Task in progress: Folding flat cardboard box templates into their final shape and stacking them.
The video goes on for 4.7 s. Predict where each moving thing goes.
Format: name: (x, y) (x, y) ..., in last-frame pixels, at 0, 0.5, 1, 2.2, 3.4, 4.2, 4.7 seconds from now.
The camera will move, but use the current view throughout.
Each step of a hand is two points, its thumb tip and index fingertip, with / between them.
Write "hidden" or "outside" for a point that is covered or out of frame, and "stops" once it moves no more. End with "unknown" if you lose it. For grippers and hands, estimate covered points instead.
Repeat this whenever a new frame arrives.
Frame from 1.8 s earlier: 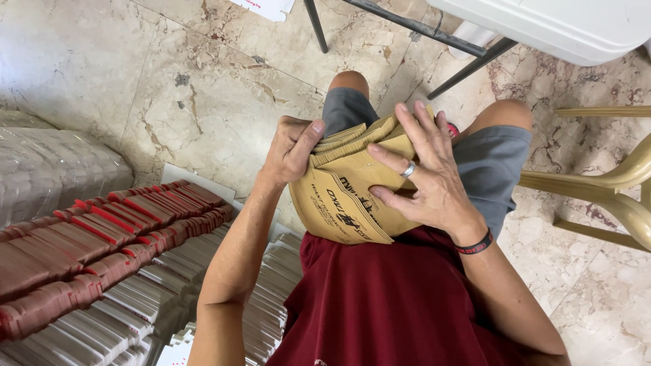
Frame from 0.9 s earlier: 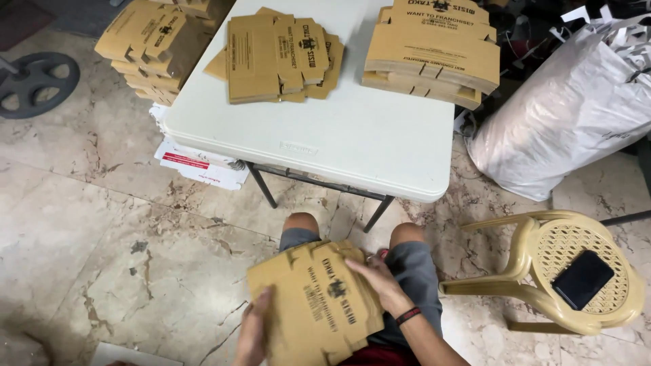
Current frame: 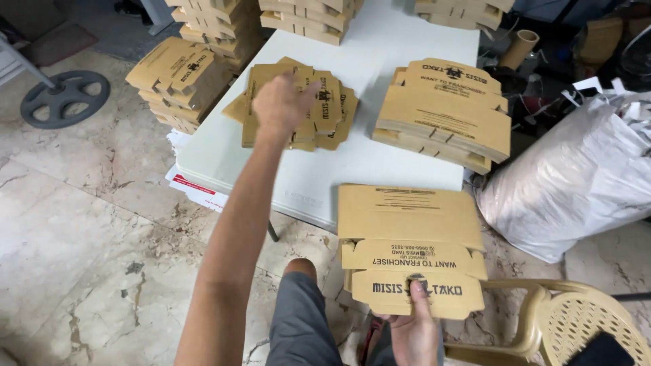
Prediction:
stack of flat brown box templates: (411, 249) (408, 213) (407, 207) stops
bundle of flat brown box templates: (295, 102) (292, 101) (279, 98) (295, 104) (300, 103) (271, 79) (262, 125)
left hand: (323, 84)/(298, 85) (273, 111)/(242, 104) (228, 87)/(227, 88) (266, 104)/(253, 99) (265, 124)/(272, 115) (215, 92)/(163, 57) (218, 150)/(199, 120)
right hand: (415, 285)/(411, 266) (407, 243)/(391, 240) (358, 328)/(330, 332) (416, 186)/(438, 202) (318, 108)/(344, 105) (281, 60)/(297, 78) (236, 122)/(276, 108)

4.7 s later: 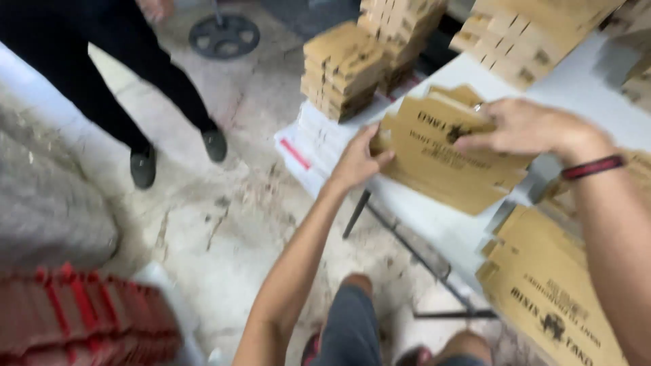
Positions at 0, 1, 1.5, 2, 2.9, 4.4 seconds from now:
bundle of flat brown box templates: (453, 150) (386, 288) (398, 348) (397, 361) outside outside
left hand: (392, 152)/(387, 120) (368, 286)/(362, 290) (372, 323)/(376, 315) (385, 349)/(386, 323) (406, 325)/(378, 348) (336, 297)/(325, 332)
right hand: (451, 143)/(487, 145) (411, 292)/(426, 301) (447, 362)/(447, 339) outside/(499, 341) (384, 365)/(405, 357) outside

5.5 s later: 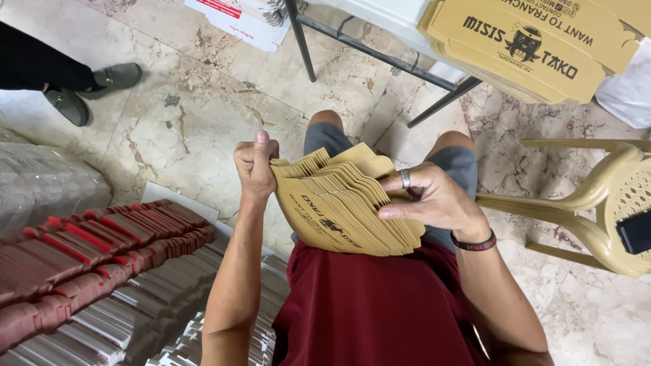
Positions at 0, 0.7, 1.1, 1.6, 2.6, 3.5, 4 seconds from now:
bundle of flat brown box templates: (344, 203) (344, 202) (344, 203) (346, 202) (345, 201) (341, 218) (340, 221)
left hand: (262, 134)/(270, 173) (269, 131)/(274, 171) (270, 132)/(275, 172) (270, 132)/(273, 172) (277, 131)/(275, 172) (266, 167)/(272, 203) (265, 170)/(273, 205)
right hand: (379, 215)/(365, 190) (383, 203)/(363, 181) (375, 214)/(362, 184) (374, 209)/(362, 181) (374, 216)/(364, 179) (377, 252)/(364, 223) (377, 250)/(363, 224)

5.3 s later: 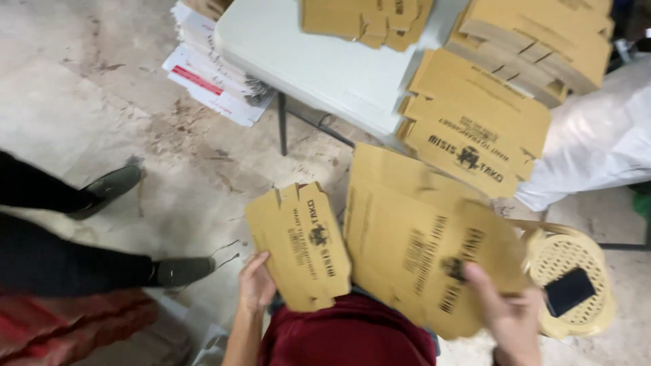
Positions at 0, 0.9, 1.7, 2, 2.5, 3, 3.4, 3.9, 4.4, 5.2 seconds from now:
stack of flat brown box templates: (476, 124) (476, 124) (468, 144) (498, 179) (572, 89) (531, 71) (550, 80) (553, 85) (550, 89) (540, 92)
bundle of flat brown box templates: (432, 242) (489, 149) hidden hidden hidden hidden hidden hidden hidden hidden
thin bunch of brown box templates: (299, 246) outside outside stops
left hand: (268, 253)/(271, 247) outside (444, 110)/(422, 70) (457, 143)/(436, 106) (484, 71)/(486, 10) (458, 72)/(454, 15) (487, 86)/outside (488, 80)/(468, 14) (488, 83)/(461, 12) (494, 79)/(470, 18)
right hand: (471, 269)/(480, 253) (483, 188)/(473, 172) (569, 171)/(527, 154) (558, 164)/(553, 187) (615, 133)/(612, 151) (572, 114)/(603, 82) outside (641, 71)/(647, 60) (638, 60)/(650, 80) (581, 18)/(586, 31)

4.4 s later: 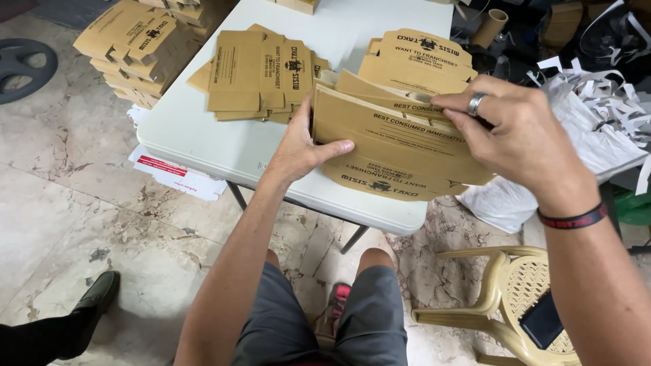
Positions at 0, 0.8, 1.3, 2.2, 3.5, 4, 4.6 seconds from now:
stack of flat brown box templates: (397, 142) (390, 146) (391, 140) (398, 140) (397, 141) (388, 131) (383, 134)
left hand: (353, 144)/(327, 90) (355, 141)/(333, 94) (353, 138)/(329, 87) (351, 138)/(325, 84) (348, 144)/(328, 94) (304, 86)/(331, 75) (319, 74)/(350, 90)
right hand: (451, 110)/(465, 124) (390, 88)/(404, 96) (391, 77)/(409, 83) (398, 68)/(416, 71) (406, 86)/(400, 90) (406, 139)/(420, 129) (392, 146)/(407, 136)

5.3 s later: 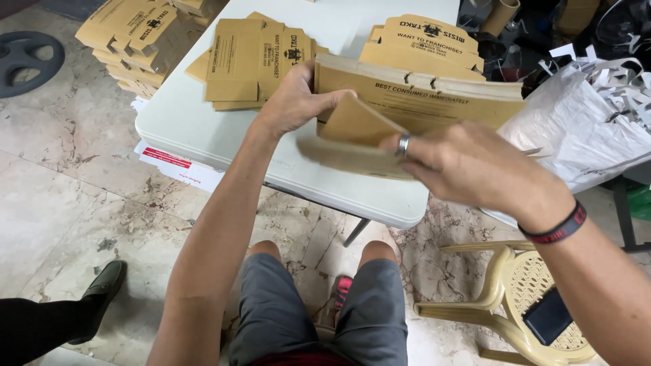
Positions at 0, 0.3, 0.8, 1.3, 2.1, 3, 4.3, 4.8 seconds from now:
stack of flat brown box templates: (412, 107) (406, 107) (401, 111) (395, 120) (402, 119) (406, 120) (399, 122) (400, 119)
left hand: (351, 93)/(354, 67) (354, 86)/(355, 67) (344, 75)/(342, 77) (318, 57)/(343, 48) (348, 108)/(347, 95) (347, 108)/(344, 78) (337, 119)/(298, 37) (345, 127)/(312, 76)
right hand: (408, 163)/(381, 149) (424, 253)/(381, 253) (421, 139)/(400, 126) (403, 122)/(402, 108) (430, 60)/(411, 55) (454, 73)/(451, 82) (463, 132)/(490, 98) (469, 133)/(496, 101)

